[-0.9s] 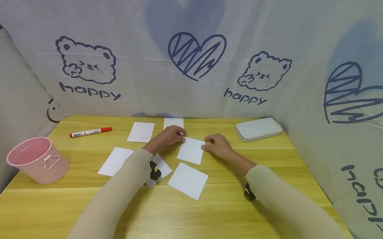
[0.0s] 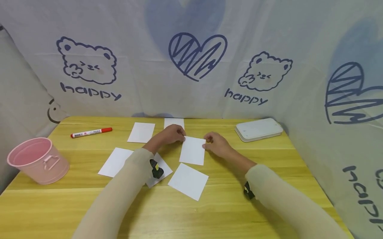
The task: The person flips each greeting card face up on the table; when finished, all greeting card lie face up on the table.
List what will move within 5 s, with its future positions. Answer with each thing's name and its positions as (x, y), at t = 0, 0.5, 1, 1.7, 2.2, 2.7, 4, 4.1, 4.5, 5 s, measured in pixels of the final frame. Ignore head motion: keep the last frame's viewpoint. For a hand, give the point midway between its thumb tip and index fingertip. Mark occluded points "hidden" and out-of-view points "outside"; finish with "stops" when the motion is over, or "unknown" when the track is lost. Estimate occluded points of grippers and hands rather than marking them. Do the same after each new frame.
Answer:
white greeting card with red calligraphy: (193, 151) (196, 145) (191, 152) (196, 145) (198, 147) (196, 161) (194, 152) (194, 150) stops
left hand: (184, 137) (187, 131) (184, 132) (187, 138) (185, 138) (192, 141) (189, 141) (186, 138) (184, 137) (182, 134)
right hand: (202, 141) (205, 132) (204, 141) (210, 137) (212, 137) (198, 144) (204, 140) (206, 138) stops

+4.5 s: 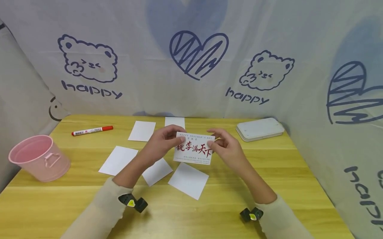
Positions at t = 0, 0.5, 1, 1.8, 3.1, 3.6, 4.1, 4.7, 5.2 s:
white greeting card with red calligraphy: (194, 148) (197, 148) (206, 147) (219, 143) (218, 140) stops
white greeting card with red calligraphy: (189, 181) (189, 181) (189, 181) (189, 181) (189, 181) (189, 180) (189, 180) (193, 169) (189, 164)
left hand: (185, 136) (182, 133) (189, 136) (202, 130) (186, 147) (182, 163) (183, 164) (183, 152) (181, 145)
right hand: (206, 137) (207, 137) (214, 134) (225, 133) (208, 157) (203, 174) (203, 174) (206, 162) (202, 157)

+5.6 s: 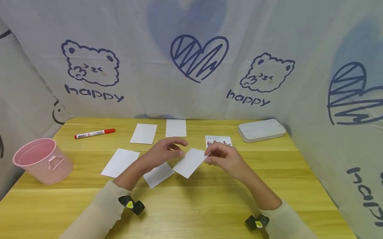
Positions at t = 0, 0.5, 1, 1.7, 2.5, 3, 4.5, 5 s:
white greeting card with red calligraphy: (190, 163) (202, 151) (197, 162) (201, 145) (206, 163) (221, 169) (217, 170) (217, 170)
left hand: (185, 147) (190, 152) (186, 145) (184, 139) (191, 150) (205, 156) (164, 122) (166, 122)
right hand: (204, 156) (208, 146) (206, 145) (214, 138) (214, 147) (227, 156) (189, 124) (183, 123)

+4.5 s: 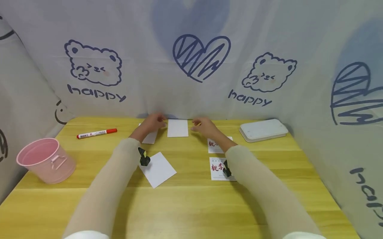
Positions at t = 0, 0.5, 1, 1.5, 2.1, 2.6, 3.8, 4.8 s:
white birthday card with red block lettering: (178, 128) (178, 128) (178, 128) (178, 131) (178, 131) (184, 134) (191, 160) (192, 164)
left hand: (166, 122) (168, 122) (170, 123) (170, 124) (171, 121) (174, 122) (187, 145) (188, 140)
right hand: (191, 124) (185, 123) (185, 123) (184, 125) (187, 122) (193, 122) (204, 146) (199, 143)

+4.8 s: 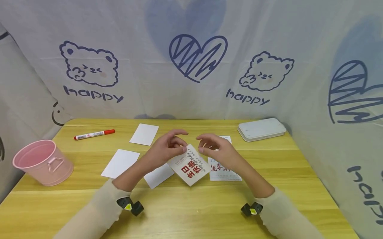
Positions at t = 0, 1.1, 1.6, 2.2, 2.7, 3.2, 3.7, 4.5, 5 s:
white birthday card with red block lettering: (189, 165) (194, 160) (190, 145) stops
white greeting card with red calligraphy: (157, 175) (157, 175) (157, 175) (157, 175) (157, 175) (157, 175) (155, 172) (153, 169) (158, 162)
left hand: (186, 140) (186, 144) (179, 130) (180, 132) (179, 133) (154, 143) (142, 162) (142, 156) (153, 143)
right hand: (197, 143) (200, 139) (201, 131) (199, 133) (197, 134) (176, 145) (157, 154) (159, 151) (173, 148)

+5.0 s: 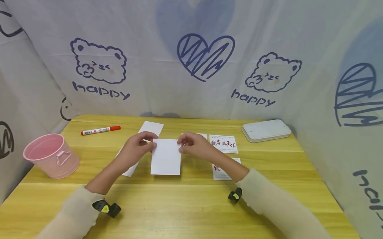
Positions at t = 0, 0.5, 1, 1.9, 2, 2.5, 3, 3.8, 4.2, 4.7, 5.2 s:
white greeting card with red calligraphy: (166, 157) (198, 162) (202, 166) (205, 152) (204, 152) (201, 171) (203, 144) (198, 162) (195, 167) stops
left hand: (158, 141) (186, 145) (192, 148) (190, 146) (191, 146) (198, 152) (191, 141) (186, 150) (184, 155) (183, 154) (151, 132)
right hand: (178, 146) (207, 149) (211, 154) (217, 143) (217, 144) (204, 154) (217, 138) (206, 150) (203, 156) (202, 156) (175, 131)

